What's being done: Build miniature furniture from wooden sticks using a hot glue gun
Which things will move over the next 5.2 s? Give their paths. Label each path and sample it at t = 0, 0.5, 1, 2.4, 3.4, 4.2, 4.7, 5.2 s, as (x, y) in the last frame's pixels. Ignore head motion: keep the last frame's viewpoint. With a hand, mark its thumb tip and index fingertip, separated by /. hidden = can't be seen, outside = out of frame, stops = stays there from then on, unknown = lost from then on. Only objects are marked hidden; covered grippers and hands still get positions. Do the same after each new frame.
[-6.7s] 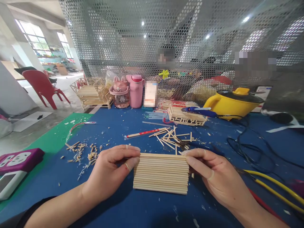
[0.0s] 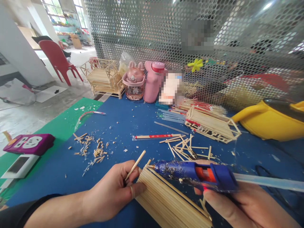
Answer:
wooden stick platform with legs: (169, 204) (166, 200) (161, 193) (160, 194) (160, 194) (160, 194) (158, 193) (160, 205)
blue hot glue gun: hidden (268, 142) (219, 121) (226, 124) stops
long wooden stick: (135, 165) (132, 166) (131, 165) (176, 163) (165, 168) hidden hidden hidden
left hand: (146, 186)/(129, 182) (152, 190)/(129, 182) (154, 182)/(136, 184) (140, 164)/(143, 145) (134, 177)/(156, 161) (141, 179)/(157, 166) (136, 149)/(136, 147) (131, 173)/(139, 154)

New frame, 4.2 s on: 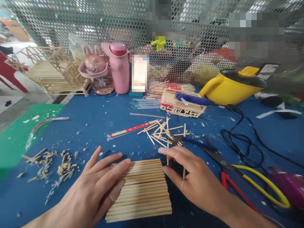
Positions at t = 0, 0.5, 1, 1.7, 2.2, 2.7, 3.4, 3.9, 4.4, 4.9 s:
wooden stick platform with legs: (141, 189) (140, 186) (136, 203) (178, 217) (178, 219) (149, 164) (147, 171) (146, 169) (146, 186) (146, 181)
left hand: (118, 181)/(131, 162) (106, 150)/(111, 146) (90, 187)/(102, 158) (176, 224)/(177, 203) outside/(179, 211) (103, 147)/(112, 134) (117, 165)/(124, 160) (118, 165)/(124, 158) (120, 167)/(129, 168) (121, 185)/(122, 166)
right hand: (168, 164)/(160, 151) (161, 175)/(159, 146) (169, 186)/(174, 148) (180, 205)/(186, 188) (180, 209)/(188, 202) (172, 170)/(177, 150) (175, 181)/(162, 161) (180, 168)/(164, 164) (179, 171)/(165, 170) (181, 157)/(177, 161)

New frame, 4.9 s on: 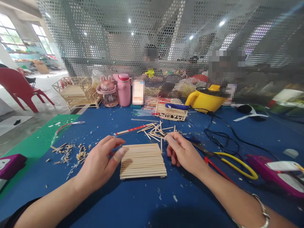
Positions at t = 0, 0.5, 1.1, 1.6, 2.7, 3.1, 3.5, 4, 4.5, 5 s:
wooden stick platform with legs: (143, 161) (143, 161) (143, 161) (143, 161) (143, 161) (143, 161) (143, 161) (143, 161) (129, 144) (128, 155)
short wooden stick: hidden hidden hidden hidden (161, 146) (161, 146) (161, 148) (166, 132) (164, 153) hidden
blue-handled cutters: (185, 139) (185, 139) (170, 133) (182, 134) stops
yellow-handled shears: (230, 162) (230, 162) (230, 162) (230, 162) (220, 162) (220, 151) stops
red-handled shears: (214, 166) (214, 166) (214, 166) (214, 166) (211, 168) (210, 164) (209, 160) (207, 155) stops
left hand: (126, 151)/(126, 147) (135, 177)/(138, 146) (137, 178)/(140, 150) (137, 179)/(140, 151) (137, 178)/(139, 148) (128, 156)/(129, 136) (121, 143)/(123, 142) (126, 152)/(125, 149) (113, 148)/(114, 140) (122, 173)/(118, 164)
right hand: (166, 137)/(165, 144) (169, 150)/(171, 151) (182, 132)/(178, 127) (181, 130)/(179, 127) (213, 161)/(214, 149) (177, 144)/(167, 145) (167, 144)/(165, 151) (167, 131)/(164, 128) (168, 150)/(169, 150) (148, 142)/(148, 150)

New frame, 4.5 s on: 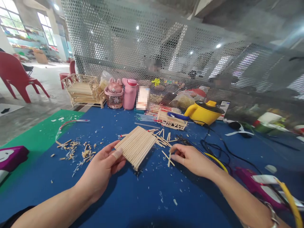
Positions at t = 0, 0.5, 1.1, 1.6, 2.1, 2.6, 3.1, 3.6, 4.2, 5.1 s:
wooden stick platform with legs: (136, 147) (134, 158) (144, 156) (142, 156) (144, 152) (136, 153) (137, 162) (145, 156) (144, 164) (138, 154)
left hand: (122, 150)/(122, 142) (129, 174)/(125, 166) (137, 166)/(136, 172) (140, 148)/(134, 157) (135, 145)/(139, 150) (136, 144)/(138, 150) (136, 144)/(132, 140) (151, 169)/(152, 149) (147, 153)/(145, 138) (130, 146)/(128, 151)
right hand: (171, 156)/(171, 157) (153, 147)/(151, 155) (163, 146)/(160, 150) (152, 155)/(159, 168) (157, 150)/(159, 164) (174, 178)/(166, 193) (172, 173)/(175, 180) (170, 175)/(173, 181) (153, 129)/(152, 127) (156, 150)/(153, 147)

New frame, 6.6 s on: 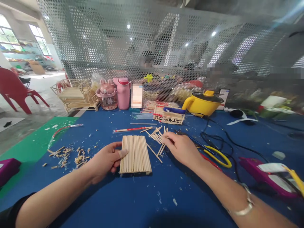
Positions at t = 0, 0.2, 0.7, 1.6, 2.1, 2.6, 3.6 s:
wooden stick platform with legs: (135, 154) (132, 154) (132, 153) (134, 144) (133, 141) (133, 146) (129, 140)
left hand: (132, 146)/(129, 144) (129, 149)/(125, 146) (124, 147)/(126, 145) (122, 148)/(126, 140) (117, 145)/(125, 138) (119, 146)/(127, 137) (115, 141)/(120, 133)
right hand: (161, 138)/(159, 141) (156, 129)/(152, 129) (153, 171)/(155, 166) (147, 165)/(153, 160) (147, 170)/(137, 154) (152, 158)/(153, 166) (145, 128)/(145, 123)

